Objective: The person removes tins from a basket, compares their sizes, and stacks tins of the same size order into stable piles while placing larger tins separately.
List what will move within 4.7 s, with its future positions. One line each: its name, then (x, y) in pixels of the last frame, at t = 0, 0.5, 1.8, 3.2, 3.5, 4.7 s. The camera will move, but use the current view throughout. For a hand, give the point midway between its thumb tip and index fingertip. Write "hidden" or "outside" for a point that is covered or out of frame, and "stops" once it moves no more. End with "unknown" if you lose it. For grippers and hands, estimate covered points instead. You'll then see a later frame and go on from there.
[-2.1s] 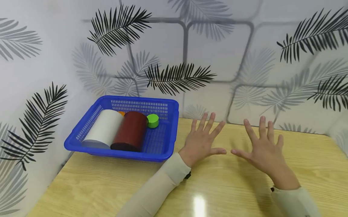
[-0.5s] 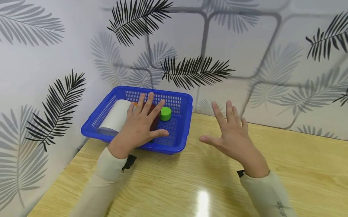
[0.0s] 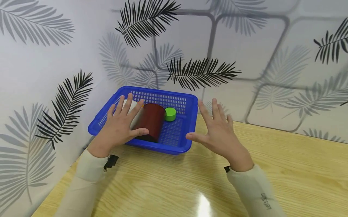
large dark red tin: (151, 122) (151, 122) (145, 125) (161, 104) (175, 108) (249, 132)
left hand: (148, 115) (132, 113) (114, 118) (115, 119) unknown
right hand: (192, 117) (178, 103) (157, 109) (176, 86) (187, 94) (254, 123)

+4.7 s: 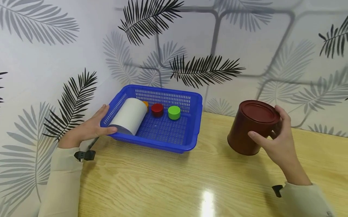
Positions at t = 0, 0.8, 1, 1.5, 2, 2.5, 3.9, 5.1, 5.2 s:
large dark red tin: (252, 127) (292, 134) (294, 135) (292, 135) (292, 134) (301, 134) (307, 135) stops
right hand: (257, 119) (294, 124) (295, 125) (296, 127) (296, 127) (304, 127) (239, 101) (156, 97) (153, 101)

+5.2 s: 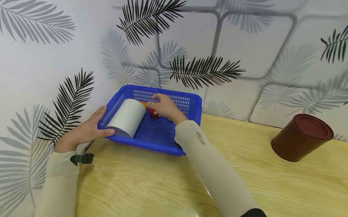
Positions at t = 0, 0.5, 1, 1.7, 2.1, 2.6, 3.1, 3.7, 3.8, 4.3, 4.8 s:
large white tin: (127, 118) (127, 118) (125, 117) (129, 115) (140, 96) (175, 92) (209, 105) (242, 124) (248, 126) (282, 148) (307, 168)
right hand: (152, 101) (142, 109) (138, 107) (136, 101) (150, 82) (186, 76) (221, 89) (248, 113) (254, 116) (286, 138) (310, 159)

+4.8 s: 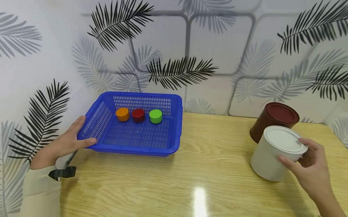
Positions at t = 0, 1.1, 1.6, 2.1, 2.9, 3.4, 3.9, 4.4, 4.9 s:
large white tin: (277, 153) (287, 157) stops
right hand: (280, 145) (287, 133) (233, 123) (192, 108) (149, 86) (145, 93) (154, 109) (156, 116) (153, 117)

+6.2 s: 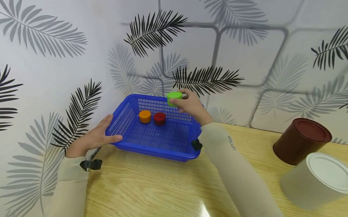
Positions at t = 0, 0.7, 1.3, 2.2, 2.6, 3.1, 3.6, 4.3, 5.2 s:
small green tin: (175, 99) (216, 114) (235, 127) (236, 131) stops
right hand: (174, 97) (212, 112) (230, 125) (232, 129) (231, 130) (232, 129) (233, 126) (229, 116) (197, 119)

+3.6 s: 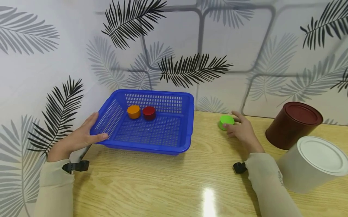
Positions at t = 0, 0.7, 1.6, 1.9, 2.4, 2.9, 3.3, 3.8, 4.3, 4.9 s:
small red tin: (149, 113) (149, 113) (149, 113) (149, 113) (149, 113) (149, 113) (149, 113) (149, 118) (150, 111) (149, 97)
right hand: (225, 116) (219, 106) (184, 112) (173, 103) (144, 87) (150, 105) (151, 111) (149, 114) (151, 110) (147, 95)

